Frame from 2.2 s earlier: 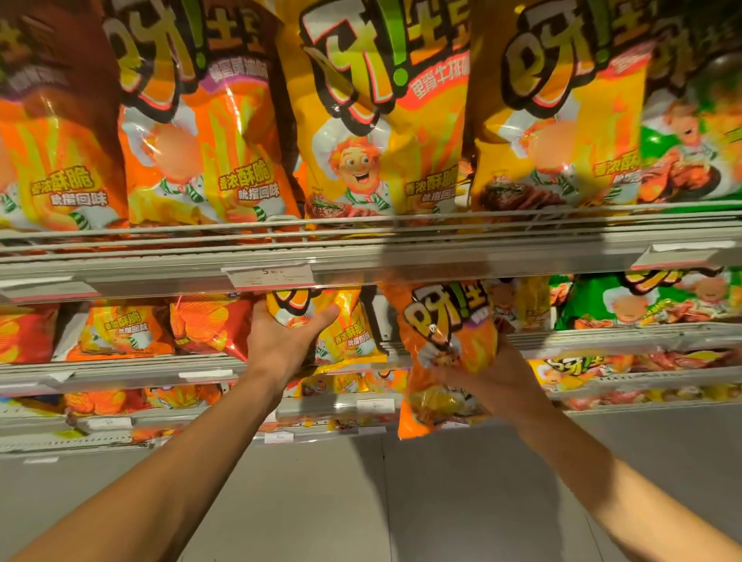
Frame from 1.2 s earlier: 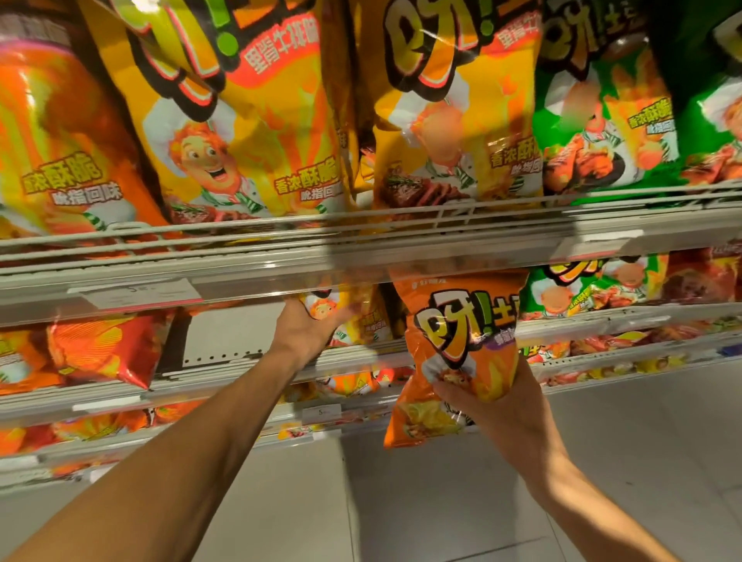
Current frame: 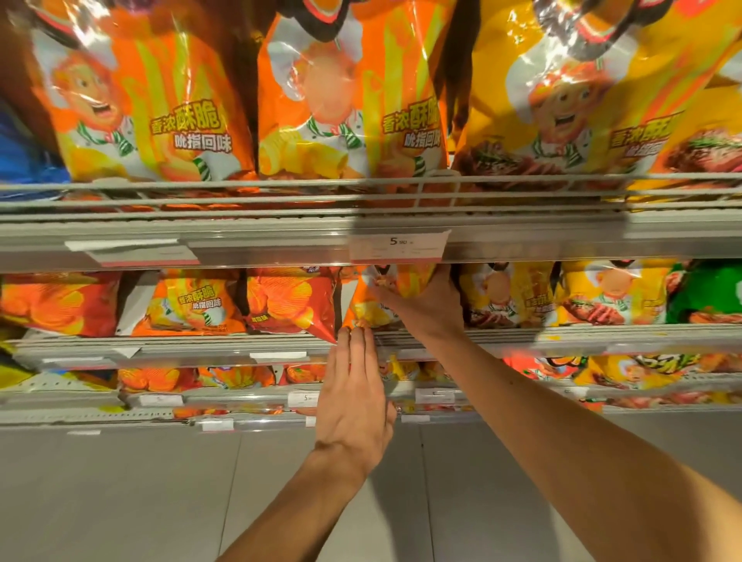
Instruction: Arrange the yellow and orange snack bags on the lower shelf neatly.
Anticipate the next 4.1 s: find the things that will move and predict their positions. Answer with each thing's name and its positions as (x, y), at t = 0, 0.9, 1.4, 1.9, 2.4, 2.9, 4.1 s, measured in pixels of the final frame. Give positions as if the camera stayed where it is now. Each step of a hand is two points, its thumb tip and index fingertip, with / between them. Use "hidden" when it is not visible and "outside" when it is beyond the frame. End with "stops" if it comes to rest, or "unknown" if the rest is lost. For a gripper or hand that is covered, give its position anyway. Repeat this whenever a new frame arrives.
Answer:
orange potato stick bag: (191, 302) (191, 302) (205, 305) (213, 301) (174, 302) (199, 300) (270, 301)
red ridged chip bag: (292, 301) (292, 301) (287, 302) (295, 300) (274, 302) (324, 346) (188, 334)
left hand: (394, 389)/(362, 324) (216, 375)/(202, 341) (195, 289)/(194, 282) (201, 285)/(194, 285) (159, 278)/(151, 280) (199, 287)/(180, 278) (149, 394)/(134, 339)
right hand: (367, 284)/(428, 257) (299, 306)/(333, 289) (241, 280)/(287, 282) (266, 286)/(305, 270) (244, 279)/(291, 276) (295, 379)/(332, 337) (144, 360)/(200, 318)

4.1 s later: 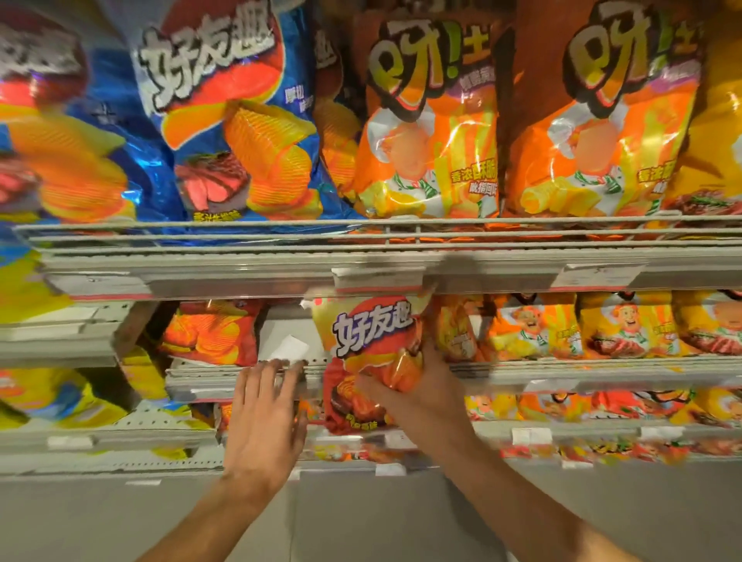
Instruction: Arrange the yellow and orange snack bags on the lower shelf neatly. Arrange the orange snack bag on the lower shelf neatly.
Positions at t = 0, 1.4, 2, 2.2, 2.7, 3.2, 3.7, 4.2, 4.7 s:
red ridged chip bag: (371, 359) (316, 310) stops
orange potato stick bag: hidden (336, 417) (336, 417) (336, 417) (333, 404) (331, 403) (327, 411) (380, 402) (414, 399)
red ridged chip bag: hidden (403, 384) (403, 384) (403, 384) (403, 388) (404, 385) (402, 390) (470, 422) (499, 436)
left hand: (300, 424)/(292, 368) (320, 405)/(294, 363) (347, 461)/(315, 440) (344, 452)/(308, 436) (353, 420)/(305, 384) (352, 411)/(311, 387) (348, 414)/(307, 391) (400, 405)/(358, 395) (439, 408)/(408, 418)
right hand: (352, 381)/(388, 344) (302, 339)/(355, 307) (422, 440)/(436, 422) (417, 439)/(440, 413) (387, 414)/(413, 387) (391, 404)/(424, 384) (394, 409)/(424, 384) (447, 456)/(479, 434) (476, 475)/(511, 445)

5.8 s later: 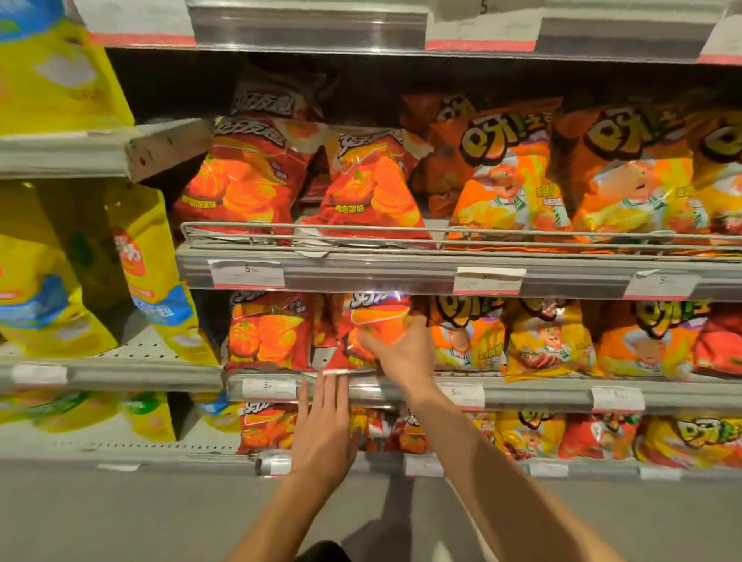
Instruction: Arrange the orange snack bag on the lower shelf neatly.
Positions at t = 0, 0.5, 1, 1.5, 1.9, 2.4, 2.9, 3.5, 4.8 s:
yellow potato stick bag: (547, 338) (547, 338) (547, 338) (547, 338) (547, 338) (549, 335) (565, 337) (621, 336) (662, 341)
orange potato stick bag: (649, 340) (649, 340) (649, 340) (649, 340) (649, 340) (650, 336) (655, 338) (731, 378) (630, 395)
left hand: (361, 428)/(340, 374) (360, 419)/(340, 367) (391, 427)/(361, 384) (500, 423)/(488, 414) (578, 390)/(541, 372) (599, 340)/(516, 324) (620, 339)/(534, 324) (662, 348)/(607, 329) (550, 422)/(530, 376)
right hand: (355, 330)/(404, 321) (335, 343)/(389, 331) (346, 359)/(400, 327) (547, 409)/(552, 413) (668, 387)/(680, 375) (630, 351)/(664, 327) (637, 338)/(668, 330) (740, 401)/(736, 368) (637, 420)/(641, 368)

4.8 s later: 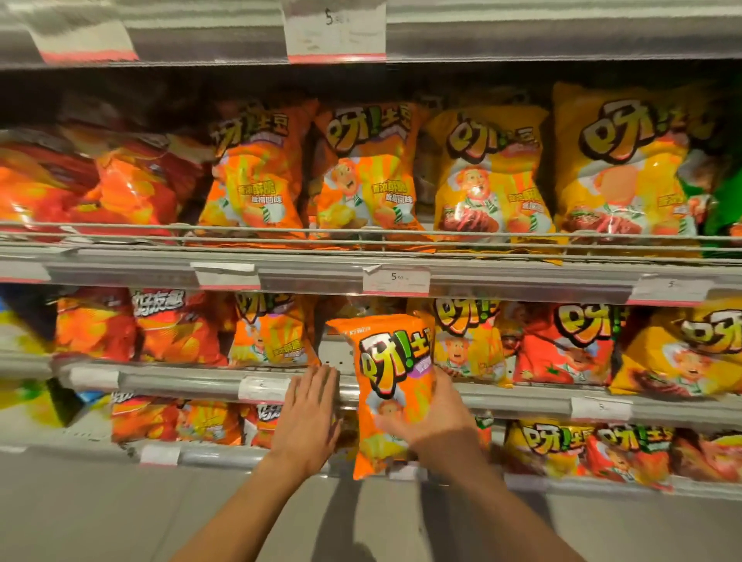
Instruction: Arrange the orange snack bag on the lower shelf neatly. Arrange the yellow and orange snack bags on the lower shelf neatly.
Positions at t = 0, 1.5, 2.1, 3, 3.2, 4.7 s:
orange potato stick bag: (392, 392) (363, 337) stops
red tomato potato stick bag: (568, 344) (568, 344) (568, 344) (563, 344) (559, 344) (594, 342)
yellow potato stick bag: (678, 351) (678, 351) (678, 351) (679, 349) (678, 347) outside
left hand: (339, 418)/(331, 372) (379, 415)/(355, 389) (555, 449)/(511, 419) (613, 354)/(550, 338) (609, 348)/(543, 348) (638, 349)/(563, 338)
right hand: (373, 415)/(422, 366) (389, 398)/(417, 356) (662, 436)/(679, 417) (695, 361)/(711, 328) (690, 359)/(698, 330) outside

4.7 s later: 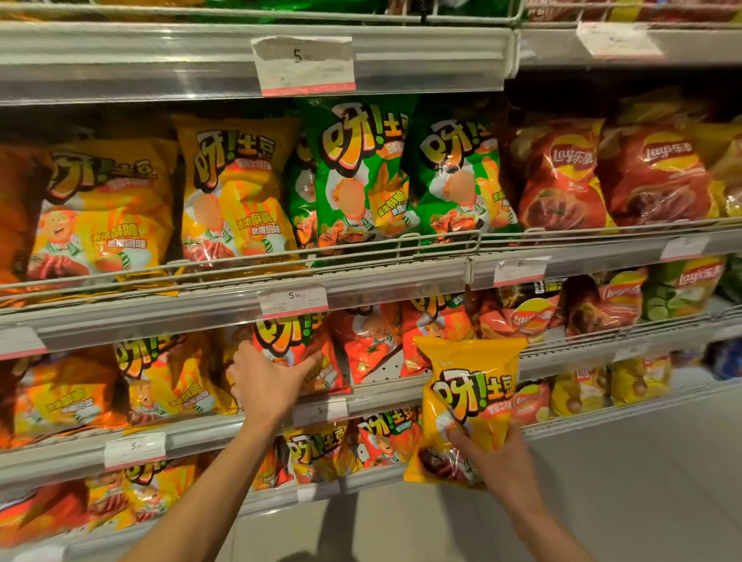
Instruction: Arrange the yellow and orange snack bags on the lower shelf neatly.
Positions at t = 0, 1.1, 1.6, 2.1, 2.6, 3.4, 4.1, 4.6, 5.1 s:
red tomato potato stick bag: (296, 351) (378, 336) stops
yellow potato stick bag: (466, 411) (471, 421) (409, 437) (264, 408) (264, 357) stops
left hand: (320, 351)/(262, 354) (406, 343)/(350, 342) (358, 384)/(320, 351) (227, 462)/(210, 404) (238, 456)/(211, 403) (248, 479)/(227, 456) (286, 493)/(264, 474) (270, 467)/(236, 460) (267, 460)/(234, 462)
right hand: (446, 432)/(479, 411) (452, 451)/(486, 420) (395, 479)/(429, 425) (251, 427)/(295, 393) (251, 349)/(303, 339) (272, 404)/(318, 357) (359, 484)/(374, 466) (301, 470)/(333, 433) (294, 467)/(323, 440)

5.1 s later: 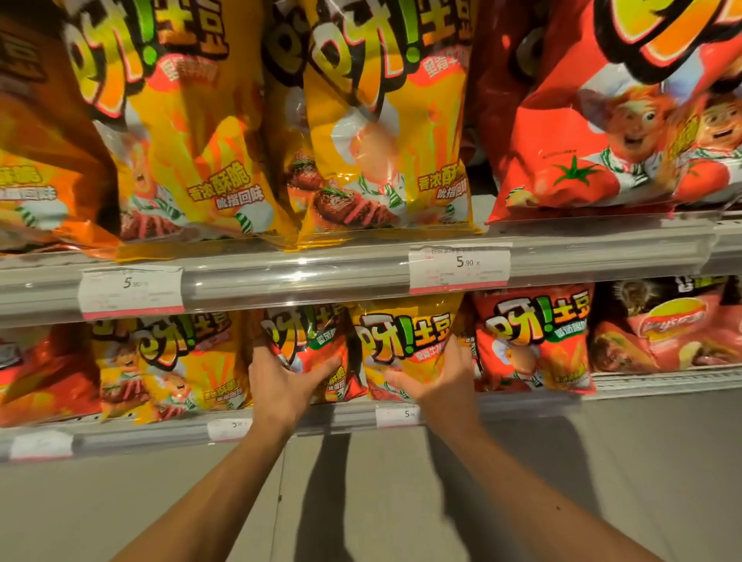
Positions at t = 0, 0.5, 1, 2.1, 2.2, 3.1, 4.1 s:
red tomato potato stick bag: (307, 351) (297, 365) (398, 347) (440, 342) stops
yellow potato stick bag: (406, 345) (436, 367) (580, 455) (366, 439) (334, 399) (306, 351) (312, 350)
left hand: (339, 360)/(291, 358) (338, 385)/(276, 351) (435, 359)/(370, 337) (263, 439)/(271, 412) (259, 439)/(268, 412) (270, 428)/(269, 404) outside
right hand: (381, 374)/(420, 344) (396, 406)/(450, 360) (515, 493)/(561, 444) (334, 488)/(386, 418) (303, 452)/(359, 389) (278, 363)/(344, 341) (21, 475)/(78, 435)

